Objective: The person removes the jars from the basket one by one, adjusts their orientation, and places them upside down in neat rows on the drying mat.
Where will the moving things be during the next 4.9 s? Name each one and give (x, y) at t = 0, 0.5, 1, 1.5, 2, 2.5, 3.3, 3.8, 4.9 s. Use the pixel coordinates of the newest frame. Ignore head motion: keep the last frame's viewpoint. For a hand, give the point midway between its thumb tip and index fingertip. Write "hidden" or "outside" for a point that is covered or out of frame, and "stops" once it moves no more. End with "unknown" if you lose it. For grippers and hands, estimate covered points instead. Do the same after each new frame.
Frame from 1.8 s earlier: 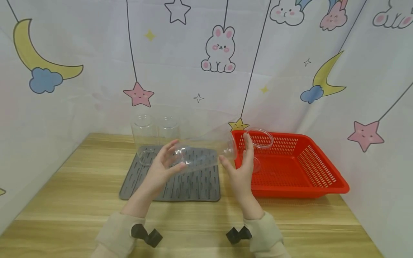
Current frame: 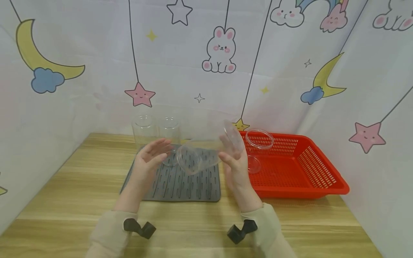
clear plastic jar: (210, 150) (204, 140) (199, 143) (198, 147) stops
left hand: (164, 146) (130, 149) (125, 158) (125, 162) (125, 164) (125, 166) stops
right hand: (222, 136) (210, 130) (201, 133) (199, 137) (199, 138) (198, 138) (197, 138) (201, 133) (254, 125)

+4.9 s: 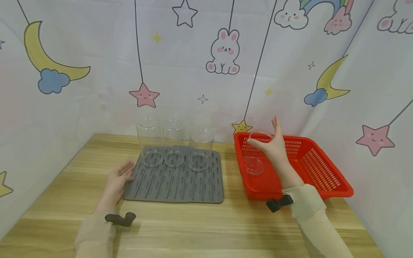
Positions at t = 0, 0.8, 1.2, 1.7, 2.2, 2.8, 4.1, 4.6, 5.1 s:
wide clear plastic jar: (258, 153) (258, 153) (258, 153) (258, 153) (258, 154) (263, 150) (242, 133) (223, 147) (217, 153)
left hand: (130, 169) (130, 169) (130, 169) (130, 169) (130, 169) (128, 165) (147, 140) (175, 146) (184, 151)
right hand: (258, 126) (267, 143) (263, 149) (260, 148) (259, 148) (262, 145) (242, 132) (216, 148) (204, 156)

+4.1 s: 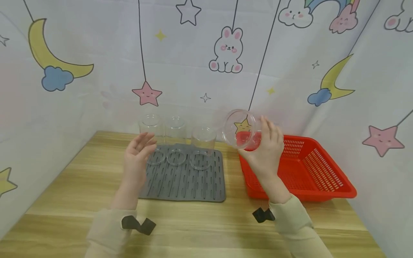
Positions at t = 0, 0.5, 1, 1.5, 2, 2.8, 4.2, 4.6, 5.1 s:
wide clear plastic jar: (245, 132) (226, 146) (219, 152) (218, 155) (217, 156) (214, 158) (218, 151) stops
left hand: (150, 138) (177, 145) (186, 149) (191, 155) (191, 156) (187, 155) stops
right hand: (244, 131) (218, 146) (206, 155) (204, 159) (202, 161) (200, 163) (230, 148) (231, 147) (229, 144)

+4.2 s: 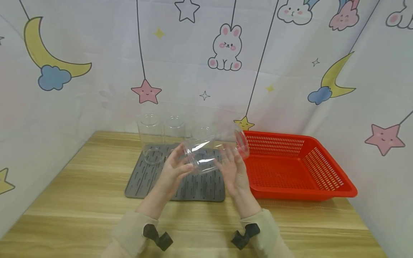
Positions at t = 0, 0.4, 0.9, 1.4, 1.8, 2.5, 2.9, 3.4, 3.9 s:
wide clear plastic jar: (216, 149) (217, 149) (215, 150) (201, 151) (188, 149) (161, 155) (156, 164) (151, 166) (148, 167)
left hand: (187, 152) (187, 152) (186, 153) (163, 148) (138, 145) (129, 155) (130, 159) (130, 161) (129, 166)
right hand: (229, 146) (229, 146) (228, 142) (217, 140) (201, 139) (165, 147) (158, 151) (152, 154) (149, 155)

